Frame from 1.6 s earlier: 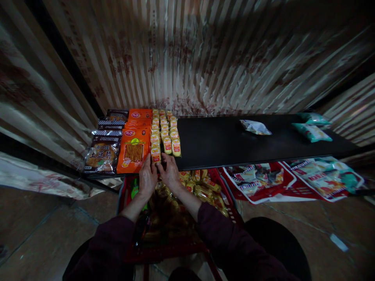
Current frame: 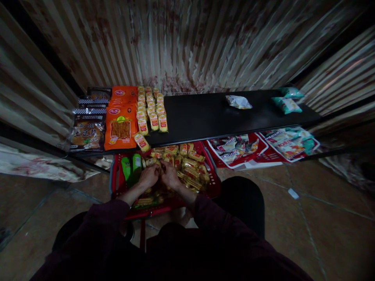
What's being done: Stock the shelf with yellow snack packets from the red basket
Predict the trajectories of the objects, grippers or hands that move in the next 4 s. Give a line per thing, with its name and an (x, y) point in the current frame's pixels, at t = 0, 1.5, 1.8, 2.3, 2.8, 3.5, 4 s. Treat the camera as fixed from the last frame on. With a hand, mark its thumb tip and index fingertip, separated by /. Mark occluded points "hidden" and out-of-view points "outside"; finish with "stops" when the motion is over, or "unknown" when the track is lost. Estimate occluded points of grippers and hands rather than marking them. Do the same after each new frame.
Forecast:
small yellow snack packet with red label: (142, 142) hidden (158, 164) (159, 156) (145, 132) stops
left hand: (155, 172)/(160, 169) (152, 171)/(154, 170) (155, 166)/(157, 166) (155, 152)/(156, 146) (143, 135)/(140, 125) stops
right hand: (162, 169)/(159, 162) (159, 172)/(156, 166) (159, 170)/(160, 163) (155, 163)/(163, 148) (145, 139)/(150, 125) stops

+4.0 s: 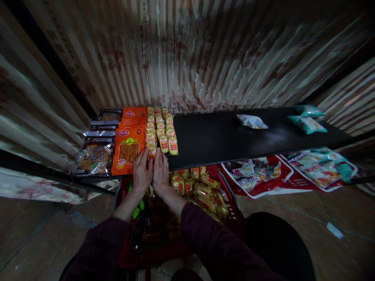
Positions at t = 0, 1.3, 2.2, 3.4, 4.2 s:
left hand: (150, 160)/(149, 149) (151, 159)/(149, 147) (149, 159)/(148, 149) (171, 214)/(174, 202) (167, 204)/(171, 198)
right hand: (154, 163)/(158, 148) (153, 173)/(154, 155) (154, 175)/(155, 156) (178, 215)/(170, 201) (173, 213)/(166, 204)

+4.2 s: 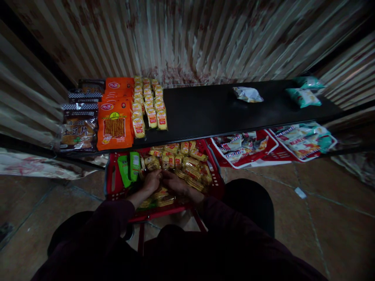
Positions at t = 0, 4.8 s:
right hand: (162, 182)/(156, 175) (178, 154)/(172, 155)

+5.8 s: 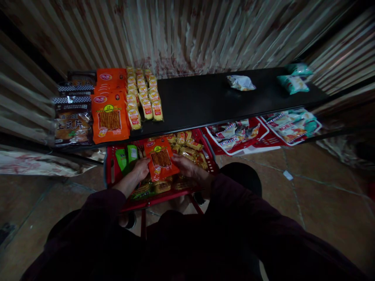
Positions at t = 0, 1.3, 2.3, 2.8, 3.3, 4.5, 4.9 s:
orange snack stick packet: (161, 159) (158, 163) (151, 165) (156, 166) (157, 165) (163, 169) (163, 169)
left hand: (152, 160)/(152, 156) (164, 166)/(165, 166) (147, 164)/(154, 163) (148, 164)/(157, 164) (152, 165)/(159, 163) (155, 166)/(158, 165) (159, 172)/(161, 165)
right hand: (170, 160)/(166, 156) (156, 176)/(153, 167) (157, 177)/(155, 167) (167, 167)/(168, 158) (170, 171)/(165, 158) (163, 165)/(158, 164) (169, 162)/(161, 164)

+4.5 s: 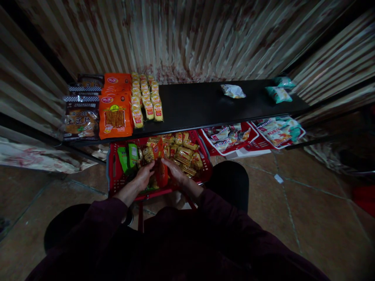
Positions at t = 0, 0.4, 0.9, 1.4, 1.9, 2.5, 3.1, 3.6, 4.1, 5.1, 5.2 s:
orange snack stick packet: (162, 164) (162, 165) (165, 165) (163, 167) (160, 165) (123, 130) (114, 128) (115, 131) (117, 130) (113, 118) (113, 117)
left hand: (155, 162)/(157, 161) (158, 167)/(160, 161) (159, 170)/(159, 163) (154, 168)/(151, 167) (147, 165)/(148, 167) (109, 132)/(113, 132) (100, 131)/(100, 128) (102, 135)/(102, 131) (105, 134)/(104, 129) (114, 132)/(113, 127) (117, 132)/(115, 126)
right hand: (162, 160)/(157, 160) (168, 158)/(160, 160) (173, 155)/(167, 159) unknown

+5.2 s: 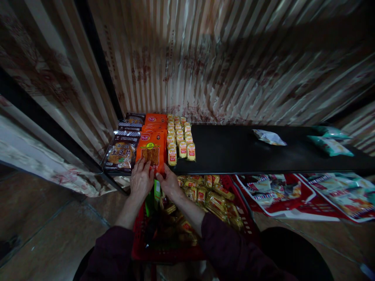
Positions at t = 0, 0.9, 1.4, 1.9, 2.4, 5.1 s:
left hand: (151, 169)/(149, 162) (146, 169)/(148, 157) (145, 170)/(147, 157) (147, 168)/(148, 156) (151, 163)/(152, 151) (160, 155)/(157, 145)
right hand: (156, 174)/(157, 162) (151, 159)/(149, 149) (149, 157)/(149, 147) (150, 156)/(149, 147) (151, 147)/(152, 138) (159, 113)/(160, 115)

